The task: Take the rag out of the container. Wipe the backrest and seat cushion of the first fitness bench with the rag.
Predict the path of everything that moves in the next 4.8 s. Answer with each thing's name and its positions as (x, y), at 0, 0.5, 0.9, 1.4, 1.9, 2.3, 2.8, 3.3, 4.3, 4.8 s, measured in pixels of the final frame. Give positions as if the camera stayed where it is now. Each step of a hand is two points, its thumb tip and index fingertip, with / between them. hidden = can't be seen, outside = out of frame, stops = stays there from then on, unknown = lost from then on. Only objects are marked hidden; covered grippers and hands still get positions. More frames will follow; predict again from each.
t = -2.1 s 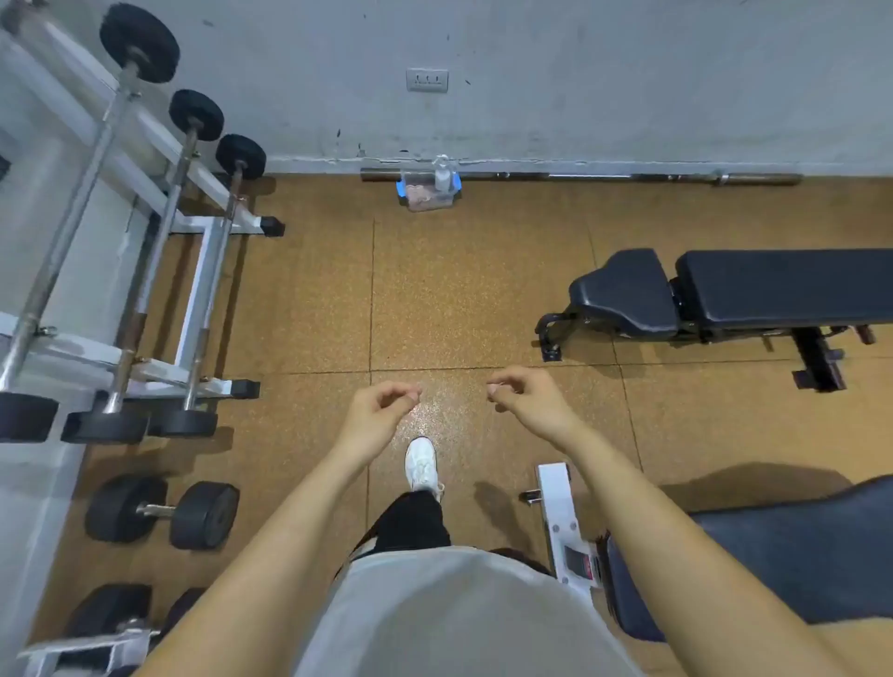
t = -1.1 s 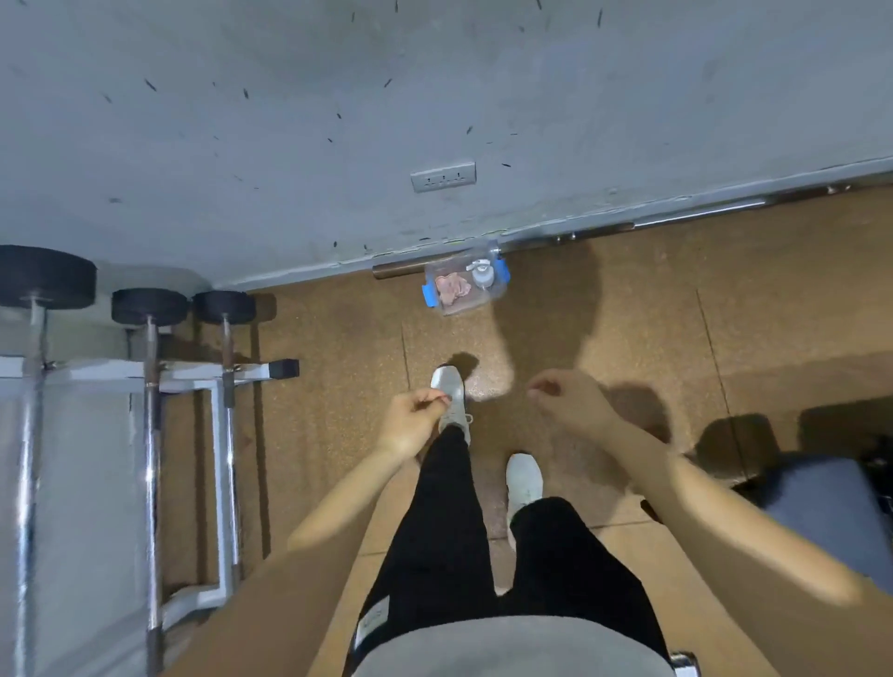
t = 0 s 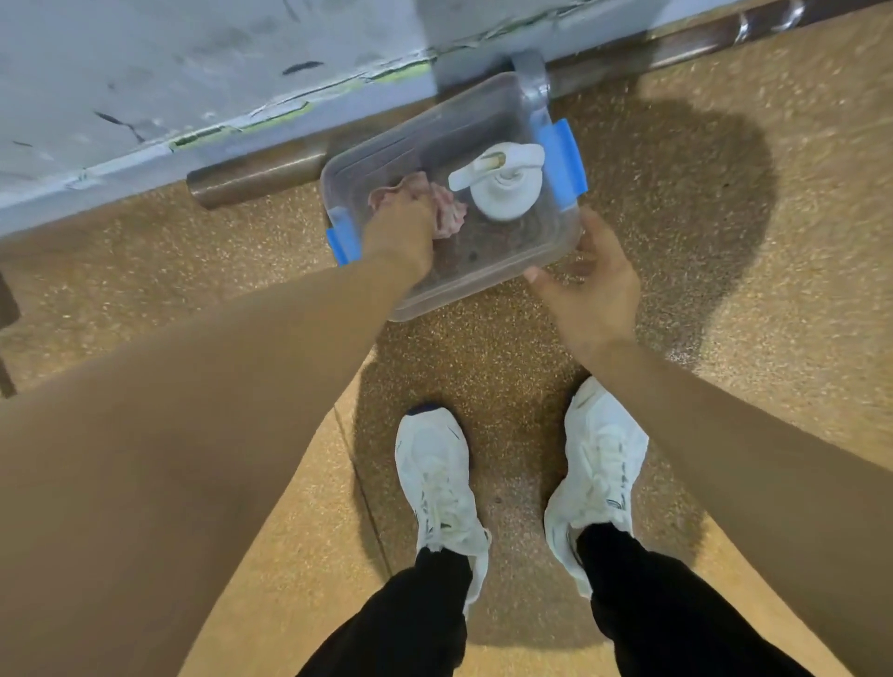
pink and white striped rag: (421, 205) (453, 275) outside hidden hidden hidden hidden outside outside outside
left hand: (423, 231)/(420, 195) (435, 290)/(439, 293) unknown
right hand: (529, 268)/(573, 208) (549, 327)/(574, 261) unknown

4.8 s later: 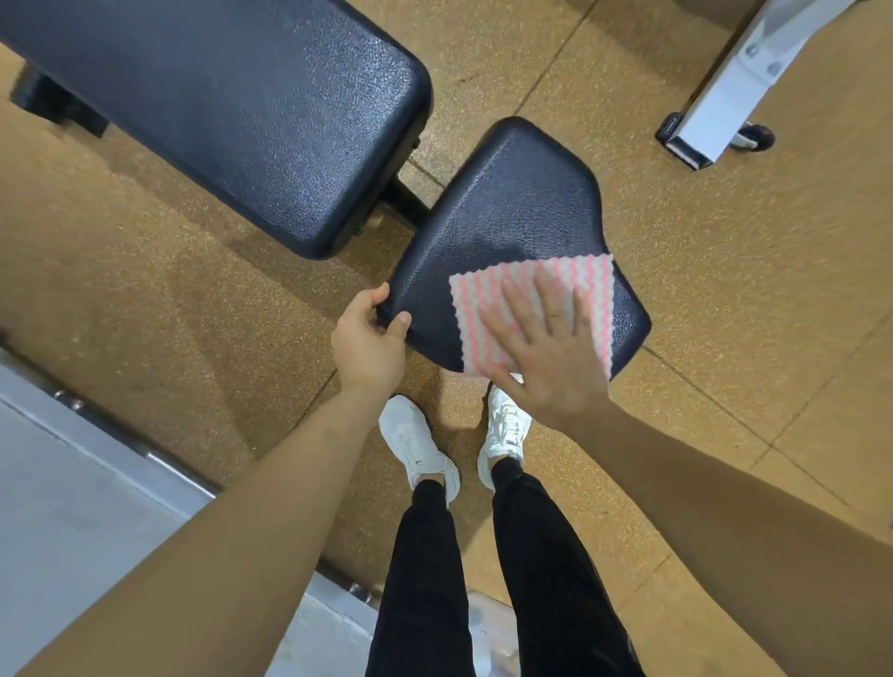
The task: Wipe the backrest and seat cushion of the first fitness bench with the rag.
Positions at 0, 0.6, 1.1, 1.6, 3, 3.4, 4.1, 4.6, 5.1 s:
pink and white striped rag: (532, 310) (554, 238) (515, 172) (451, 223) (571, 348) (542, 368) (632, 302) (575, 169) (524, 175)
left hand: (402, 315)/(387, 286) (416, 314)/(388, 286) (416, 312)/(388, 286) (407, 330)/(377, 305) (414, 322)/(395, 314) (422, 321)/(397, 317) (468, 325)/(395, 313) (468, 327)/(398, 319) (456, 334)/(378, 311)
right hand: (489, 364)/(492, 303) (529, 239)/(565, 186) (476, 138)/(500, 120) (395, 245)/(427, 238) (512, 365)/(612, 340) (581, 349)/(570, 354) (586, 324)/(627, 269) (539, 241)/(579, 139) (478, 234)/(456, 235)

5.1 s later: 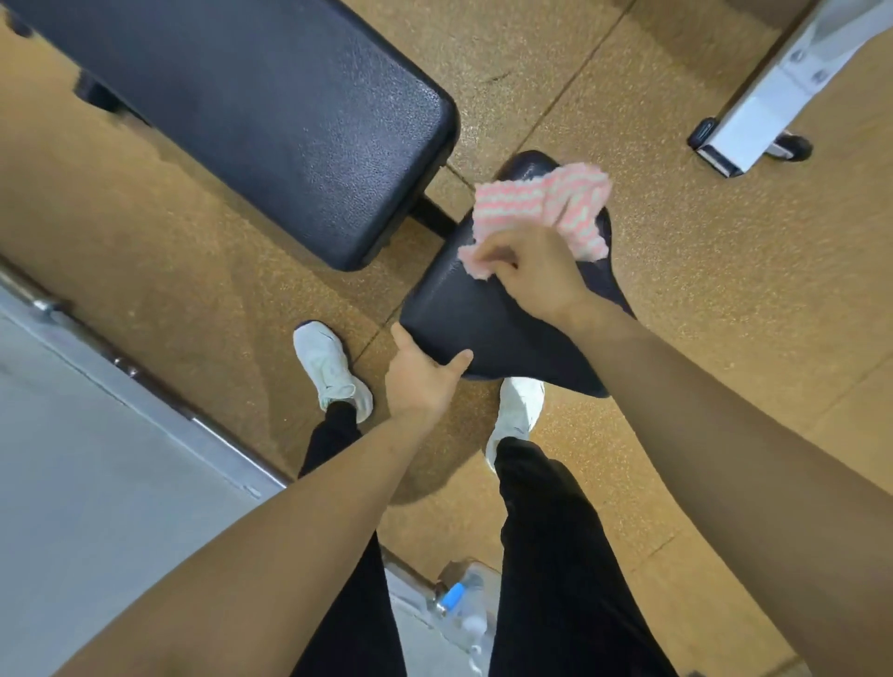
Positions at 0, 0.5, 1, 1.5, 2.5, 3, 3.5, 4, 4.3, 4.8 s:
pink and white striped rag: (541, 212) (336, 308) (285, 233) (322, 170) (288, 151) (239, 14) (187, 10) outside outside outside
left hand: (470, 349)/(403, 322) (316, 330)/(323, 265) (240, 203)/(233, 204) (254, 125)/(257, 70) (152, 66)/(161, 4) (122, 69)/(109, 8) (72, 12)/outside outside outside outside
right hand: (496, 263)/(476, 262) (338, 301)/(342, 258) (344, 226)/(333, 190) (290, 211)/(306, 152) (226, 180)/(261, 128) (173, 26)/outside (130, 30)/outside outside (60, 26)/outside outside

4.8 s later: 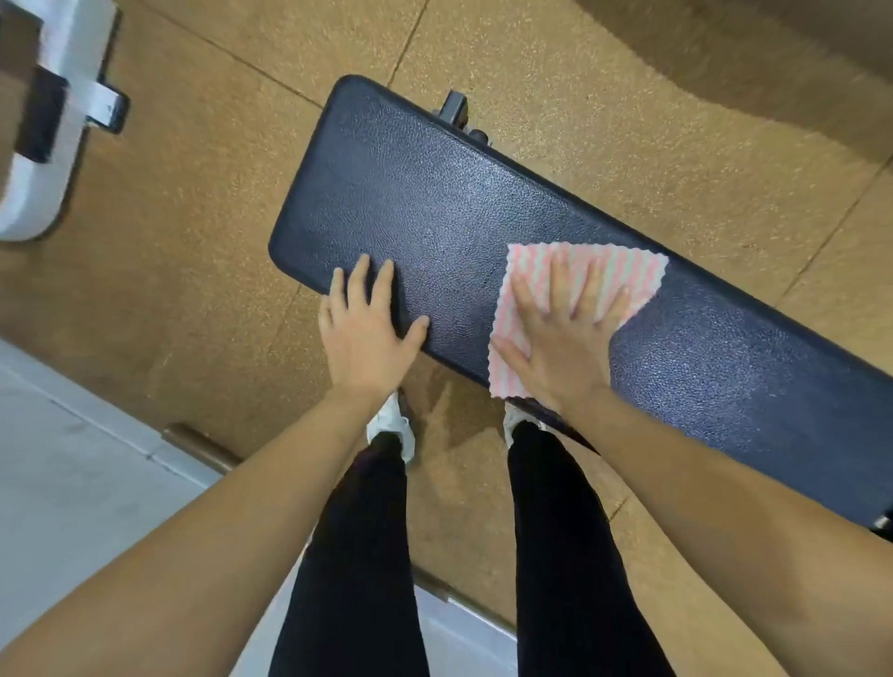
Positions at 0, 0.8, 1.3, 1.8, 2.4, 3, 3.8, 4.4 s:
pink and white striped rag: (565, 310) (463, 293) (403, 171) (340, 225) (329, 175) (387, 149) (330, 182) (447, 179)
left hand: (422, 319)/(385, 266) (323, 277)/(301, 233) (295, 262)/(275, 214) (268, 261)/(265, 245) (284, 245)/(272, 225) (323, 262)/(290, 219) (273, 239)/(269, 212) (433, 134)/(453, 89)
right hand: (497, 334)/(524, 274) (413, 348)/(410, 295) (364, 190)/(374, 134) (321, 285)/(298, 238) (272, 179)/(333, 159) (363, 166)/(377, 89) (296, 210)/(291, 155) (427, 176)/(453, 116)

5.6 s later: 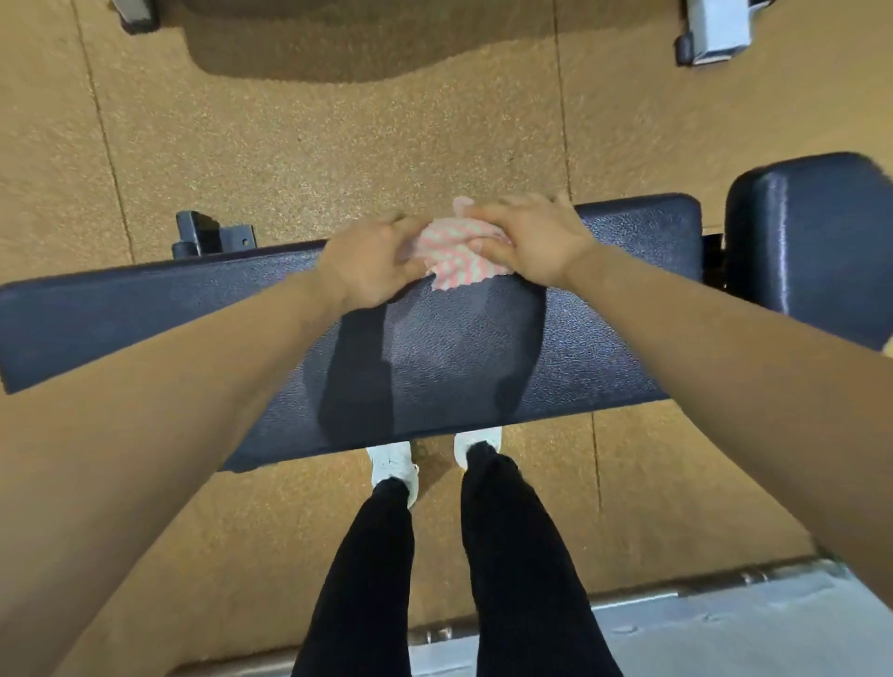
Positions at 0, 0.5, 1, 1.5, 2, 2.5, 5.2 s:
pink and white striped rag: (462, 248) (611, 231) (674, 244) (695, 349) (694, 362) (655, 380) (174, 458)
left hand: (428, 263)/(427, 218) (586, 227)/(594, 197) (654, 230)/(685, 190) (705, 344)/(701, 337) (652, 417)/(692, 385) (586, 439)/(625, 401) (102, 456)/(139, 471)
right hand: (471, 243)/(468, 214) (628, 226)/(624, 192) (697, 257)/(690, 231) (712, 384)/(689, 387) (707, 381)/(690, 370) (648, 389)/(644, 384) (192, 464)/(212, 465)

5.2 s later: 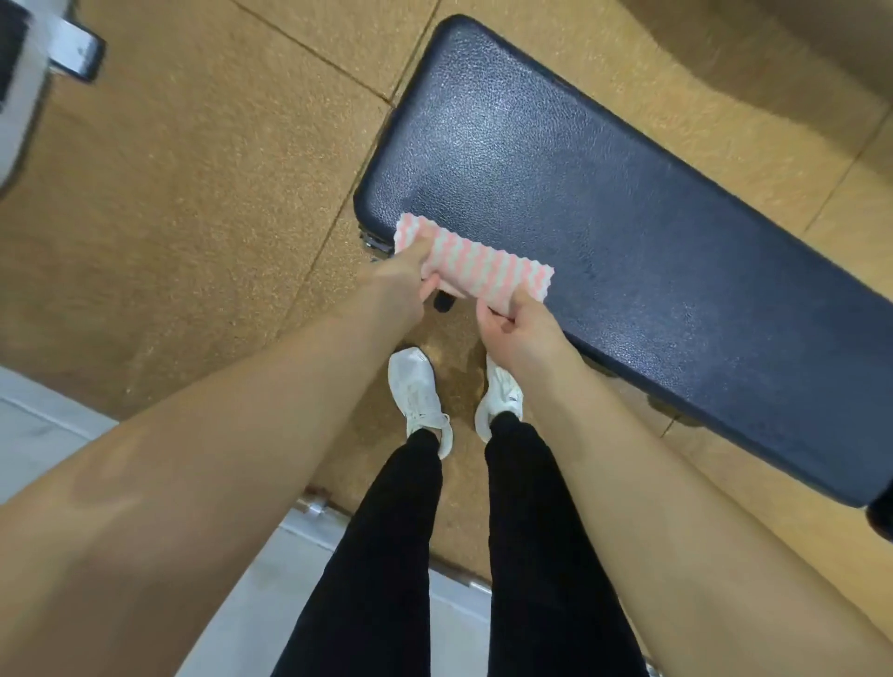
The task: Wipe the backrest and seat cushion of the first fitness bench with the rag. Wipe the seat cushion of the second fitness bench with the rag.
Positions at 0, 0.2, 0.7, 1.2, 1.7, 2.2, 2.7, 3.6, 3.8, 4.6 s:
pink and white striped rag: (473, 265) (437, 246) (378, 174) (404, 123) outside outside hidden outside outside outside
left hand: (433, 220)/(409, 252) (399, 208)/(375, 234) (341, 145)/(345, 144) (385, 110)/(373, 113) outside outside unknown
right hand: (502, 282)/(493, 293) (468, 264)/(462, 280) (398, 218)/(402, 200) (418, 143)/(430, 86) outside outside unknown

